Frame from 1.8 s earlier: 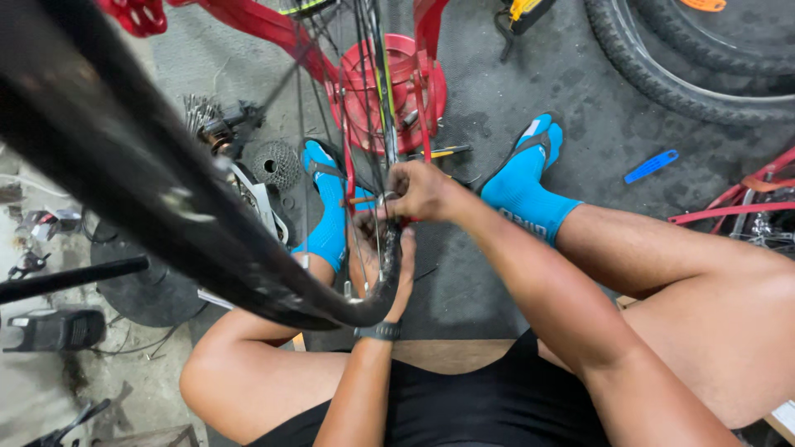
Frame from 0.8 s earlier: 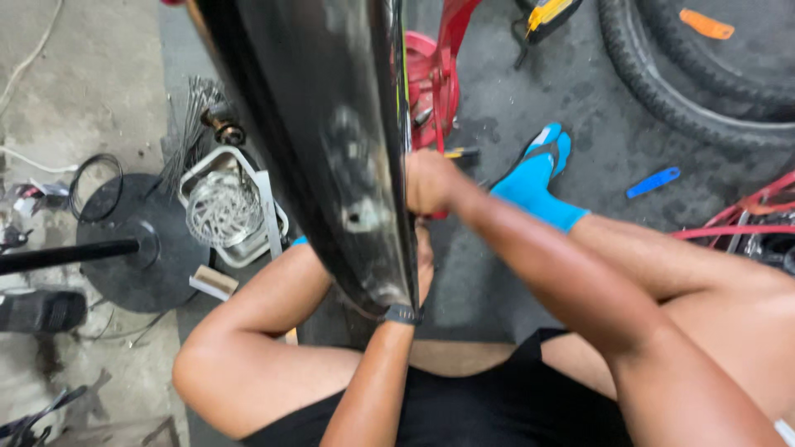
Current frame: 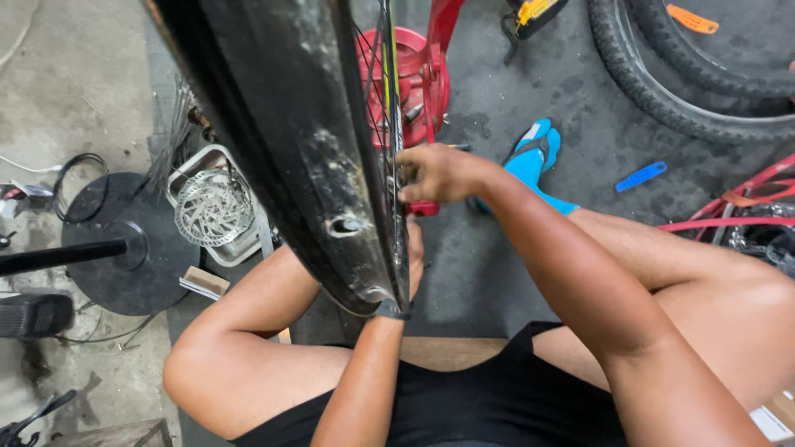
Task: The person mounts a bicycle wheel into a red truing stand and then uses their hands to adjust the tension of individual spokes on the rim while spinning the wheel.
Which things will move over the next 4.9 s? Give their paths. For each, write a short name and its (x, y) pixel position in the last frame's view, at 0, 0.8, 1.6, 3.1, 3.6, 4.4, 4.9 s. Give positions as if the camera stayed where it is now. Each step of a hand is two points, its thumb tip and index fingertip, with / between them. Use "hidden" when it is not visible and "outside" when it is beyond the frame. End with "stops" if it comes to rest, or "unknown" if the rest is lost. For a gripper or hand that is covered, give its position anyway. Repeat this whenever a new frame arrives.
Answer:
black spoked bicycle wheel: (311, 149) (300, 151) (448, 138) (266, 144) (264, 145) (274, 138) (269, 138)
round metal spoke wrench: (404, 176) (408, 152) hidden (408, 184) (394, 188) (392, 179) (389, 193)
left hand: (413, 220)/(394, 200) (429, 288)/(401, 261) (410, 263)/(390, 218) (413, 218)/(387, 190) (418, 216)/(392, 201) (411, 228)/(402, 211) (406, 234)/(405, 221)
right hand: (401, 198)/(393, 175) (411, 161)/(410, 156) (454, 183)/(452, 162) (407, 193)/(401, 175) (393, 198)/(390, 181) (386, 194)/(383, 184) (389, 202)/(388, 196)

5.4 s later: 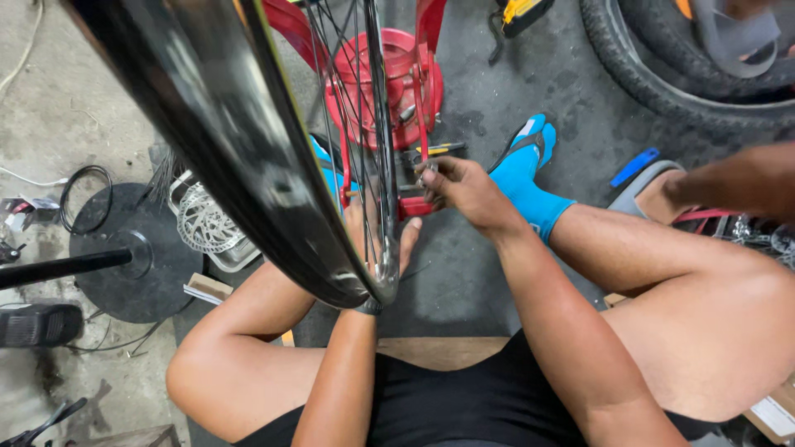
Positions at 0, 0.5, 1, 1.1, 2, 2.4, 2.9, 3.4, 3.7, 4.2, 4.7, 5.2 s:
black spoked bicycle wheel: (267, 143) (266, 145) (280, 150) (285, 153) (272, 150) (265, 152) (278, 151) (299, 147) (327, 140) (288, 140) (306, 134) (350, 138)
round metal spoke wrench: (426, 173) (396, 184) (391, 182) (388, 183) (388, 188) (417, 166) (422, 183) (439, 172) (437, 177) (433, 181) stops
left hand: (416, 220)/(370, 185) (410, 216)/(377, 188) (406, 218)/(390, 206) (408, 217)/(399, 213) (407, 216)/(390, 199) (419, 227)/(369, 194) (411, 215)/(382, 178) (423, 251)/(399, 237) (411, 235)/(402, 235) (405, 226)/(382, 202) (406, 212)/(381, 185) (407, 225)/(386, 202)
right hand: (426, 175)/(416, 173) (395, 195)/(388, 176) (376, 201)/(383, 184) (372, 198)/(390, 185) (384, 203)/(378, 193) (414, 174)/(405, 161) (419, 186)/(411, 173) (434, 178)/(425, 165) (431, 182)/(424, 169) (427, 187)/(421, 173) (423, 185)/(417, 170) (420, 190)/(414, 172)

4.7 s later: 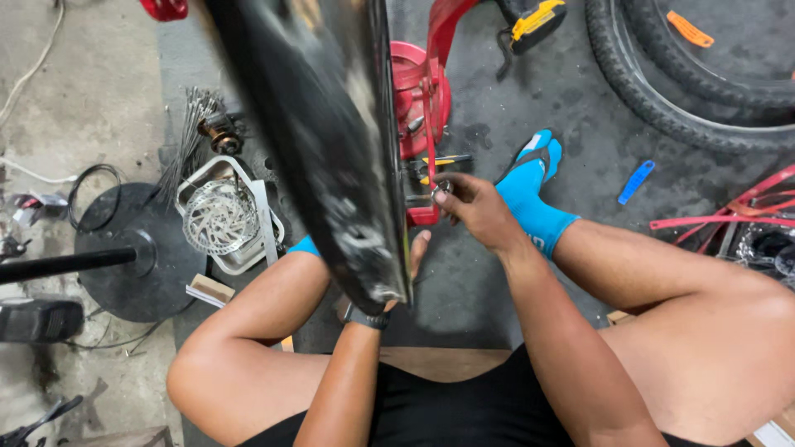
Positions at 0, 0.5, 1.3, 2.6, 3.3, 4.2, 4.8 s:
black spoked bicycle wheel: (325, 143) (367, 148) (350, 151) (312, 150) (326, 142) (281, 139) (313, 142)
round metal spoke wrench: (441, 189) (444, 193) hidden (401, 205) (413, 207) (389, 208) (395, 230)
left hand: (420, 225)/(397, 196) (419, 237)/(400, 213) (419, 239)/(401, 216) (424, 247)/(411, 229) (425, 241)/(414, 223) (414, 256)/(398, 239) (416, 274)/(400, 268)
right hand: (437, 198)/(431, 182) (434, 202)/(428, 185) (409, 217)/(395, 205) (403, 212)/(401, 192) (415, 215)/(404, 195) (375, 216)/(395, 208) (387, 248)/(388, 234)

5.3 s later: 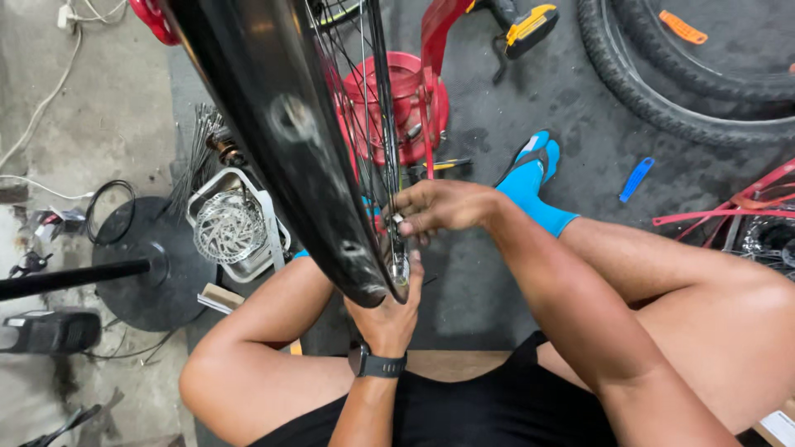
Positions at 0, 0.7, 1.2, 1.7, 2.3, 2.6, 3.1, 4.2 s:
black spoked bicycle wheel: (311, 143) (382, 134) (396, 135) (416, 131) (401, 140) (393, 135) (302, 146) (257, 61)
round metal spoke wrench: (397, 220) hidden hidden hidden hidden hidden (415, 200) (384, 213)
left hand: (417, 255)/(398, 248) (411, 253)/(401, 239) (415, 238)/(367, 216) (421, 253)/(373, 213) (425, 243)/(375, 208) (420, 243)/(410, 220) (427, 239)/(405, 216) (408, 255)/(390, 243)
right hand: (399, 230)/(388, 224) (401, 219)/(386, 201) (408, 206)/(395, 198) (420, 200)/(406, 195) (419, 220)/(405, 196) (434, 174)/(426, 166) (416, 210)/(404, 192) (378, 222)/(384, 215)

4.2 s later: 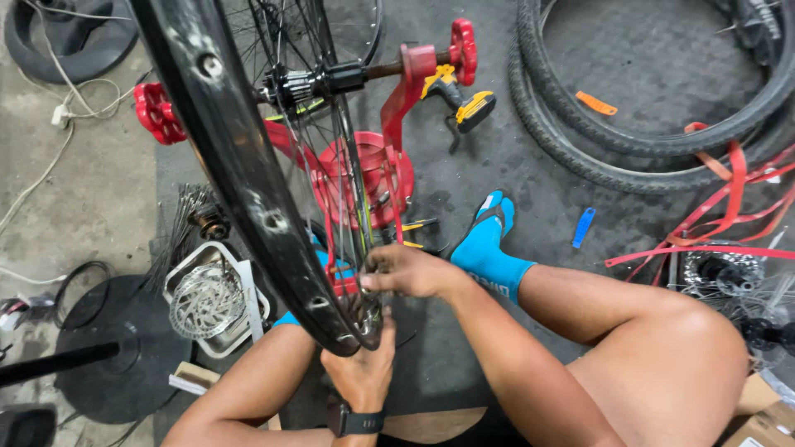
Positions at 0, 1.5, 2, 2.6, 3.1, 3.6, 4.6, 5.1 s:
black spoked bicycle wheel: (267, 161) (313, 69) (330, 81) (305, 52) (301, 46) (368, 135) (250, 186) (243, 187)
round metal spoke wrench: (366, 279) hidden hidden hidden hidden hidden (379, 253) (374, 258)
left hand: (387, 314)/(371, 303) (397, 298)/(349, 284) (395, 293)/(351, 276) (391, 272)/(350, 253) (398, 252)/(358, 231) (393, 300)/(360, 272) (397, 282)/(366, 268) (397, 286)/(357, 274)
right hand: (361, 286)/(366, 281) (374, 271)/(365, 258) (391, 275)/(383, 271) (378, 263)/(373, 269) (378, 276)/(374, 272) (421, 245)/(414, 236) (379, 263)/(371, 252) (377, 271)/(367, 257)

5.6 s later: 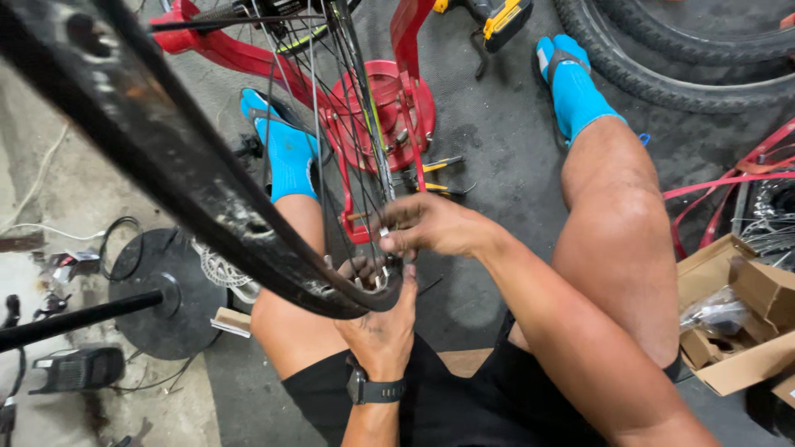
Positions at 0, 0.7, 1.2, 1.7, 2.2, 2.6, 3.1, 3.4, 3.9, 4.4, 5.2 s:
black spoked bicycle wheel: (224, 155) (245, 133) (263, 113) (246, 118) (281, 122) (282, 123) (290, 129) (277, 134) (269, 142) (260, 142) (261, 151)
round metal spoke wrench: (384, 233) (378, 249) (371, 251) (378, 267) (379, 253) (383, 264) (375, 264) stops
left hand: (411, 271)/(370, 260) (407, 293)/(366, 265) (406, 298)/(376, 281) (405, 297)/(376, 289) (408, 294)/(354, 279) (408, 292)/(371, 281) (406, 291)/(370, 280) (404, 288)/(379, 284) (402, 290)/(380, 280) (403, 290)/(387, 287) (404, 288)/(379, 270)
right hand: (384, 245)/(375, 233) (357, 259)/(388, 235) (355, 247)/(377, 234) (391, 263)/(364, 253) (371, 247)/(389, 237) (387, 263)/(374, 261) (390, 224)/(395, 216) (417, 188)/(429, 202) (426, 189)/(432, 195) (423, 195)/(427, 205) (430, 199)/(434, 203)

